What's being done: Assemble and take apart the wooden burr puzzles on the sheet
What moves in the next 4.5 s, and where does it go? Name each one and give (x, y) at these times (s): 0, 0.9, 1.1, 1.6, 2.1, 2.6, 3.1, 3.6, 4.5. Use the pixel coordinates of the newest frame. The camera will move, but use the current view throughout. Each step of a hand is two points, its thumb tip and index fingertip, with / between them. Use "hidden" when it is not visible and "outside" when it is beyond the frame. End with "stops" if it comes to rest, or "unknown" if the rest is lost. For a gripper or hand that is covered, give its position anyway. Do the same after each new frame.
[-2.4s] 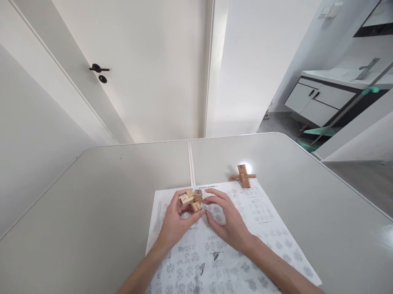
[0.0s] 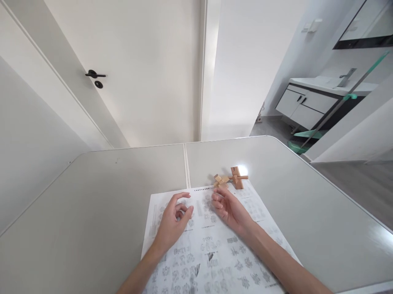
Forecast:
brown wooden cross puzzle: (237, 177) (237, 177) (237, 177) (237, 177) (237, 177) (237, 177) (237, 177) (237, 178) (212, 188)
left hand: (193, 206)/(190, 199) (192, 205)/(193, 206) (192, 206)/(193, 207) (192, 207)/(194, 209) (192, 207)/(193, 209) (191, 206)/(193, 208) (192, 206)/(193, 208) (192, 207)/(194, 209) (196, 212)/(194, 205)
right hand: (218, 186)/(217, 193) (210, 195)/(213, 201) (210, 195)/(214, 201) (210, 194)/(213, 202) (210, 194)/(213, 202) (211, 194)/(221, 204) (215, 188)/(222, 202) (240, 175)/(233, 185) (206, 203)/(210, 215)

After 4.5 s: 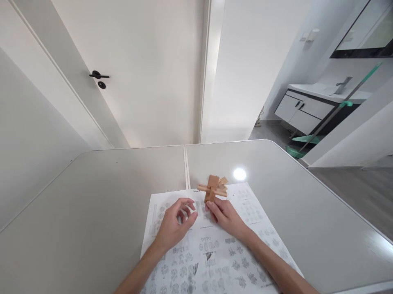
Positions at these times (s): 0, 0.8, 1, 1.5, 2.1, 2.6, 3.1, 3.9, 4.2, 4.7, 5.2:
brown wooden cross puzzle: (211, 189) (192, 211) (194, 211) (196, 214) (196, 214) (196, 205) (195, 204) (198, 201) (200, 199) (202, 193) (197, 199)
left hand: (196, 212)/(194, 205) (202, 228)/(193, 196) (204, 229)/(193, 195) (207, 236)/(196, 198) (208, 241)/(196, 195) (200, 219)/(195, 208) (199, 217)/(191, 209) (192, 208)/(193, 207) (193, 209)/(195, 206) (170, 196)/(172, 193) (171, 196)/(173, 194)
right hand: (206, 203)/(209, 215) (198, 224)/(210, 226) (205, 205)/(212, 219) (205, 205)/(210, 217) (204, 207)/(209, 219) (205, 204)/(211, 219) (205, 203)/(207, 216) (206, 202)/(206, 215) (208, 199)/(209, 209) (210, 195)/(209, 206) (205, 202)/(208, 214)

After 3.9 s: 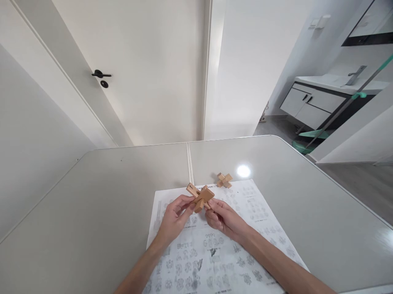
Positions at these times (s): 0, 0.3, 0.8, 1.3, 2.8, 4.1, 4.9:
brown wooden cross puzzle: (201, 198) (204, 195) (206, 190) (201, 196) (206, 210) stops
left hand: (196, 205)/(196, 203) (197, 205)/(199, 203) (174, 192)/(175, 190) (174, 193)/(176, 191) (189, 197)/(188, 208) (185, 195)/(184, 207) (181, 193)/(179, 207)
right hand: (210, 199)/(210, 212) (211, 196)/(213, 206) (214, 191)/(213, 203) (209, 198)/(212, 210) (208, 207)/(207, 202) stops

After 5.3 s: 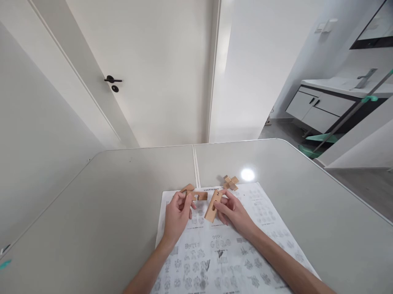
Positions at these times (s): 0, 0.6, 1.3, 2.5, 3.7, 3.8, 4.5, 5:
light wooden burr puzzle: (231, 183) (231, 183) (231, 183) (231, 183) (227, 182) (223, 182) (206, 208) (207, 212)
brown wooden cross puzzle: (213, 206) (212, 207) (210, 211) hidden (172, 197) stops
brown notched wooden slat: (197, 196) (194, 204) (193, 198) (195, 203) hidden hidden hidden hidden
left hand: (191, 195)/(187, 205) (195, 209)/(188, 222) (187, 199)/(188, 194) (199, 208)/(203, 191) (193, 204)/(200, 198) (196, 206)/(202, 200) (214, 220)/(207, 197) (216, 227)/(211, 203)
right hand: (216, 200)/(216, 199) (213, 200)/(213, 196) (212, 204)/(210, 197) (207, 219)/(199, 203) (227, 187)/(228, 185) (228, 187)/(226, 189) (217, 207)/(214, 206) (213, 218)/(209, 214)

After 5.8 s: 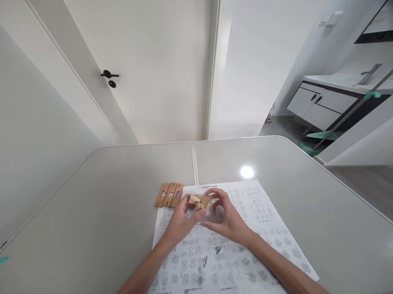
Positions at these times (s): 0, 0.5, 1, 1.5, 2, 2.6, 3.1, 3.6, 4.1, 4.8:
light wooden burr puzzle: (200, 203) (200, 203) (199, 200) (203, 203) (203, 202) (206, 209) (203, 211) (198, 211) (193, 203) (190, 202)
left hand: (206, 209)/(202, 204) (197, 199)/(200, 197) (204, 209)/(202, 192) (208, 215)/(203, 194) (201, 209)/(196, 188) (205, 222)/(204, 198) (209, 227)/(207, 200) (203, 216)/(203, 196) (195, 212)/(194, 189) (172, 192)/(170, 185)
right hand: (203, 221)/(209, 193) (208, 216)/(206, 196) (204, 216)/(203, 195) (214, 203)/(209, 205) (219, 193)/(218, 198) (215, 200)/(214, 201) (211, 204)/(206, 200) (211, 208)/(203, 198) (208, 214)/(199, 202) (199, 213)/(194, 206)

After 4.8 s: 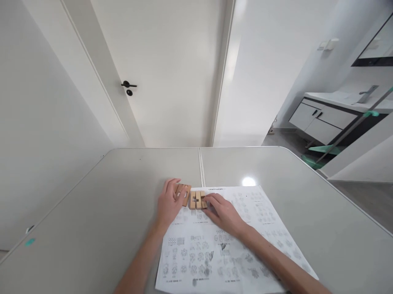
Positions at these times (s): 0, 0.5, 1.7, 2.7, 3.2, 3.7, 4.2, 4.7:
brown wooden cross puzzle: (182, 194) (175, 196) (175, 196) (181, 188) (182, 186) (174, 212) (208, 225) (230, 224)
left hand: (184, 188)/(181, 183) (160, 203)/(160, 202) (170, 231)/(170, 231) (184, 189)/(172, 193) (184, 191)/(175, 194) (174, 217)/(162, 221) (206, 235)/(200, 235) (222, 218)/(217, 214)
right hand: (207, 209)/(203, 203) (226, 228)/(219, 221) (268, 247)/(262, 244) (266, 242)/(262, 245) unknown

